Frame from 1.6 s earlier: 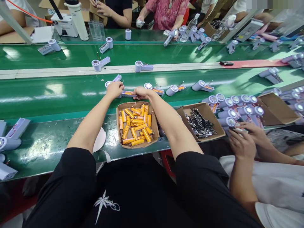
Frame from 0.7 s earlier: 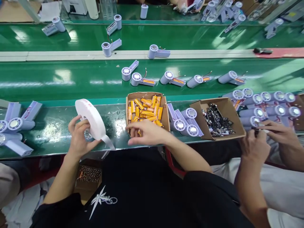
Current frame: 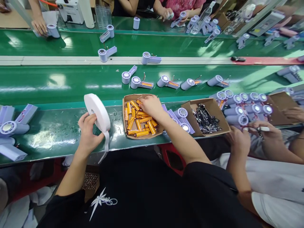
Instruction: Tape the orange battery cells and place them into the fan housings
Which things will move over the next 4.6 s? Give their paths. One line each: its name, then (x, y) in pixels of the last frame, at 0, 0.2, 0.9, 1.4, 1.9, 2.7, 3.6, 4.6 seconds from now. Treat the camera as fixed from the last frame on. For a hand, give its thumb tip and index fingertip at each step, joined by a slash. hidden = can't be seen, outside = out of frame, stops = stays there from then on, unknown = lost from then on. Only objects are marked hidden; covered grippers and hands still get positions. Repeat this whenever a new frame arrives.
white tape roll: (97, 113) (103, 118) (114, 121) (92, 130) stops
lavender fan housing: (128, 75) (128, 75) (128, 75) (128, 75) (128, 75) (150, 70) (124, 86) (128, 86)
orange battery cell: (141, 103) (145, 102) (144, 117) (158, 121) (144, 135) (164, 128) (148, 134) (130, 80)
left hand: (105, 130)/(100, 115) (101, 132)/(106, 120) (107, 136)/(120, 127) (96, 140)/(97, 130) (133, 131)/(134, 133) (152, 86)/(155, 79) (119, 94)/(120, 91) (129, 85)/(130, 84)
right hand: (141, 104)/(141, 101) (139, 105)/(137, 98) (131, 127)/(128, 117) (146, 122)/(144, 111) (131, 137)/(127, 129) (142, 131)/(141, 118) (136, 137)/(135, 125) (132, 87)/(130, 81)

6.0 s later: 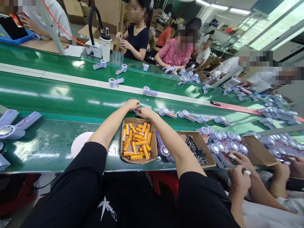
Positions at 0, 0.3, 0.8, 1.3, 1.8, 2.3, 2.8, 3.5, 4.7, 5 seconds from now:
white tape roll: (82, 144) (82, 144) (89, 145) (97, 134) (116, 142) (118, 144) (119, 145) (128, 158) (93, 142) (93, 142)
lavender fan housing: (136, 111) (173, 117) stops
orange battery cell: hidden hidden hidden hidden (132, 140) (140, 147) (139, 147) (163, 140) (138, 160) (138, 158)
left hand: (139, 107)/(140, 106) (119, 126)/(123, 119) (84, 159)/(88, 149) (103, 152)/(102, 139) (109, 154)/(116, 145) (109, 155)/(119, 148) (106, 154)/(123, 148) (119, 168)/(129, 158) (130, 158)/(133, 160) (131, 157)/(134, 159)
right hand: (137, 115)/(136, 112) (150, 123)/(145, 119) (140, 154)/(137, 154) (112, 181)/(114, 184) (128, 141)/(127, 135) (137, 151)/(137, 136) (135, 153)/(132, 139) (159, 141)/(157, 132) (132, 165)/(131, 154) (135, 160)/(135, 156)

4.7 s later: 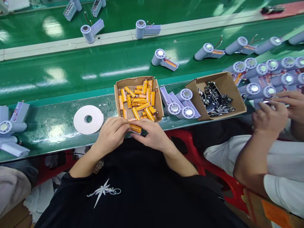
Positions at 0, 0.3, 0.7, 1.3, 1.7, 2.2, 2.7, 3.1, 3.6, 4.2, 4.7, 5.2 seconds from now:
lavender fan housing: outside outside outside outside outside outside outside outside outside (102, 76) (104, 75) (109, 74)
orange battery cell: (135, 127) (137, 125) (137, 123) (137, 121) (135, 123) (132, 126) (132, 127) (129, 139) (126, 148) (99, 72) (104, 68) (106, 69)
left hand: (127, 127)/(130, 128) (127, 126)/(131, 127) (125, 123)/(129, 120) (128, 123)/(130, 125) (129, 128)/(128, 132) (131, 119)/(128, 120) (127, 131)/(131, 131) (132, 151)/(140, 148) (28, 127)/(20, 122) (104, 80)/(105, 80) (108, 72)/(108, 75) (112, 71)/(113, 73)
right hand: (131, 134)/(126, 123) (133, 128)/(132, 124) (134, 125)/(133, 120) (134, 125)/(133, 118) (132, 128)/(129, 117) (130, 132)/(127, 129) (131, 132)/(133, 127) (127, 147)/(124, 146) (141, 146)/(137, 136) (122, 85)/(126, 70) (114, 77)/(109, 70) (114, 84)/(113, 79)

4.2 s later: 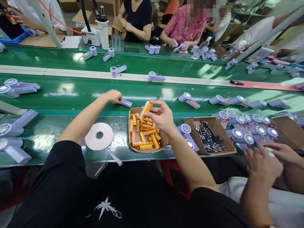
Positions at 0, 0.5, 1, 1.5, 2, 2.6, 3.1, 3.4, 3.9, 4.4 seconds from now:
white tape roll: (99, 136) (99, 136) (99, 136) (100, 135) (99, 125) (121, 131) (120, 131) (123, 132) (126, 134) (109, 138)
lavender fan housing: (122, 101) (124, 102) (129, 102) (168, 101) stops
orange battery cell: (147, 109) (129, 98) (145, 100) (172, 104) stops
orange battery cell: hidden hidden hidden hidden hidden (146, 129) (146, 129) (149, 134) (144, 135) (179, 122)
left hand: (120, 104)/(120, 103) (124, 99)/(123, 100) (127, 99)/(128, 100) (98, 151)/(103, 139) unknown
right hand: (142, 113)/(146, 103) (129, 103)/(126, 97) (128, 108)/(127, 104) (162, 150)/(157, 150) (124, 182)/(129, 182) (142, 130)/(137, 126) (143, 132)/(139, 131) (146, 137)/(144, 135) (142, 138)/(147, 142) (177, 124)/(175, 116)

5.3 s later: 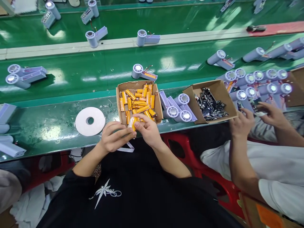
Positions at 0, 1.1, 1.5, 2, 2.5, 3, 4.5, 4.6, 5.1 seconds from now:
lavender fan housing: (24, 79) (24, 79) (40, 79) (92, 68) (116, 74) (118, 74) (145, 76) stops
orange battery cell: (133, 124) (123, 144) (135, 138) (141, 129) (136, 103) (127, 64) (153, 78) stops
left hand: (128, 135)/(135, 136) (120, 141)/(126, 137) (51, 86)/(45, 78) (90, 75)/(92, 73) (113, 78)/(115, 78) (120, 73)/(120, 75) (111, 84)/(113, 71) unknown
right hand: (134, 124)/(130, 118) (125, 144)/(116, 140) (136, 139)/(131, 132) (140, 135)/(136, 123) (136, 111)/(134, 98) (129, 73)/(127, 64) unknown

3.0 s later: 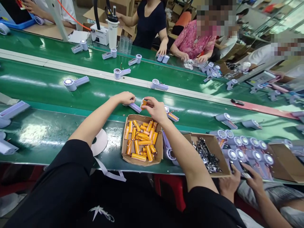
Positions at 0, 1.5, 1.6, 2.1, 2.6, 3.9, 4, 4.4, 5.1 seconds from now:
white tape roll: (99, 142) (99, 142) (99, 142) (96, 137) (103, 132) (122, 148) (124, 153) (94, 148) (92, 147)
lavender fan housing: (133, 105) (161, 122) stops
orange battery cell: (144, 103) (167, 127) stops
orange battery cell: hidden hidden hidden hidden hidden (149, 146) (154, 146) (150, 163) (135, 164)
left hand: (133, 102)/(132, 104) (125, 112)/(130, 102) unknown

